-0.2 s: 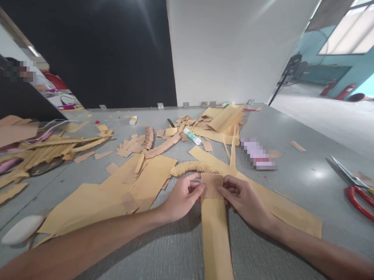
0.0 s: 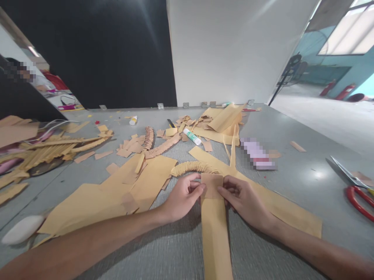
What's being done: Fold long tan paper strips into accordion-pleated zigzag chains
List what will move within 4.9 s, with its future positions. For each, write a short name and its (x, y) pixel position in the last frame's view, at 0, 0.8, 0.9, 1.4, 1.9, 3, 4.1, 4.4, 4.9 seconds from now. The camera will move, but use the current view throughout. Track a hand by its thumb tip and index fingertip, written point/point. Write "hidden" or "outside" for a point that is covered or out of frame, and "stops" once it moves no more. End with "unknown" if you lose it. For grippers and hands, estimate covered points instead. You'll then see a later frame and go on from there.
small brown paper rectangle: (212, 186) (244, 162) stops
long tan paper strip: (215, 232) (214, 235) (213, 238) (223, 243) (221, 240) (218, 241) (217, 213) (218, 179) (209, 181)
left hand: (209, 185)/(213, 182) (209, 184)/(209, 190) (213, 189)/(213, 195) (209, 187)/(202, 203) (214, 187)/(215, 193) (214, 192)/(204, 208) (214, 193)/(221, 185) (200, 186)/(218, 167) (194, 194)/(209, 175)
right hand: (216, 187)/(223, 195) (229, 176)/(228, 167) (221, 185)/(217, 183) (229, 185)/(229, 188) (218, 192)/(228, 202) (217, 190)/(216, 199) (233, 173)/(227, 169) (241, 182)/(221, 171) (237, 181)/(234, 189)

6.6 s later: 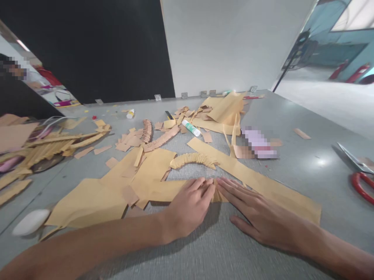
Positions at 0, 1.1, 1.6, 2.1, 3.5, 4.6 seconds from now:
long tan paper strip: (182, 191) (184, 211) (199, 226) (228, 254) (230, 247) (253, 187)
left hand: (207, 201)/(217, 184) (213, 200)/(225, 190) (214, 194)/(215, 193) (221, 198)/(226, 199) (207, 181)/(209, 187) (211, 187)/(211, 191)
right hand: (233, 216)/(220, 186) (230, 214)/(220, 185) (229, 200)/(220, 186) (233, 203)/(223, 201) (240, 186)/(237, 190) (232, 214)/(216, 188)

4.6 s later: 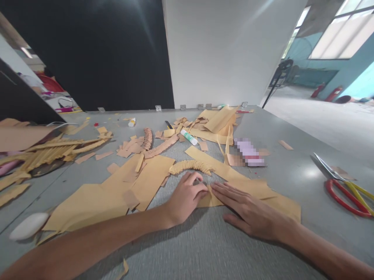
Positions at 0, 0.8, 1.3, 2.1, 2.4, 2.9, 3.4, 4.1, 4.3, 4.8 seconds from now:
long tan paper strip: (243, 189) (242, 191) (245, 193) (244, 190) (244, 190) (261, 192) (273, 198) stops
small tan paper piece: hidden hidden hidden hidden hidden (205, 194) (200, 191) (209, 184) (208, 186) (208, 188)
left hand: (208, 191)/(207, 195) (210, 197)/(214, 194) (205, 197)/(212, 195) (209, 200)/(213, 192) (208, 199)/(211, 191) (206, 195)/(211, 184) (208, 195)/(205, 175) (208, 183)/(209, 188) (209, 186)/(210, 188) (210, 186)/(211, 194)
right hand: (226, 216)/(212, 192) (229, 223)/(213, 192) (227, 223)/(214, 192) (230, 225)/(213, 193) (229, 225)/(214, 192) (233, 205)/(225, 192) (228, 200)/(218, 187) (212, 185)/(210, 177) (212, 184)/(211, 178) (212, 182)/(214, 179)

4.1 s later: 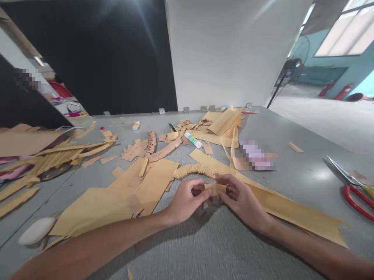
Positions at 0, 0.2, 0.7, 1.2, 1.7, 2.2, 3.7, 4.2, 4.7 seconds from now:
small tan paper piece: (215, 189) (213, 192) (214, 194) (217, 191) (212, 190) (207, 191) (206, 185) stops
left hand: (214, 189)/(215, 193) (215, 191)/(216, 193) (216, 191)/(218, 200) (217, 190)/(219, 194) (216, 190)/(213, 193) (215, 189)/(214, 198) (207, 183)/(209, 190) (206, 185)/(209, 190) (207, 185)/(210, 193)
right hand: (218, 191)/(216, 182) (218, 189)/(217, 183) (218, 188)/(220, 184) (223, 187)/(221, 178) (222, 186)/(220, 185) (220, 186)/(219, 193) (230, 204)/(217, 205) unknown

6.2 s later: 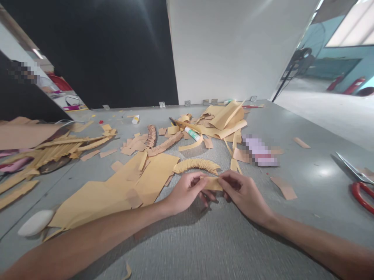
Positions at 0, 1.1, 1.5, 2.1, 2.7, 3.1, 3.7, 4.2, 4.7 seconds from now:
small tan paper piece: (213, 184) (212, 188) (212, 192) (213, 188) (207, 183) (211, 188) (210, 186) (210, 188) (211, 191)
left hand: (212, 178)/(217, 183) (216, 186)/(221, 189) (215, 185)/(218, 197) (212, 180)/(217, 195) (212, 178)/(212, 190) (214, 184)/(214, 195) (215, 184)/(213, 192) (217, 190)/(217, 191) (216, 190)/(217, 194)
right hand: (218, 180)/(217, 185) (215, 184)/(216, 189) (214, 186)/(217, 194) (218, 182)/(214, 187) (221, 192)/(214, 193) (216, 186)/(216, 194) (216, 185)/(215, 187) (215, 184)/(216, 188) (214, 186)/(215, 191)

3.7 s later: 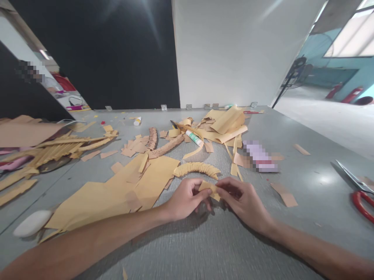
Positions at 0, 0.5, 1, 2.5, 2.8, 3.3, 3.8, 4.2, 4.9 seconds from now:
small tan paper piece: (210, 191) (210, 192) (211, 195) (212, 193) (213, 193) (213, 187) (213, 192) (212, 191) (215, 197)
left hand: (216, 188)/(214, 197) (218, 195)/(217, 196) (217, 195)/(217, 199) (216, 194)/(214, 191) (214, 187)/(216, 198) (214, 189)/(209, 180) (209, 188)/(209, 189) (215, 190)/(214, 189) (216, 191)/(214, 199)
right hand: (217, 189)/(215, 191) (216, 189)/(216, 193) (215, 190)/(216, 196) (221, 192)/(221, 194) (221, 191)/(218, 187) (223, 188)/(224, 189) (219, 191)/(218, 194) (217, 192)/(216, 195) (217, 191)/(216, 200)

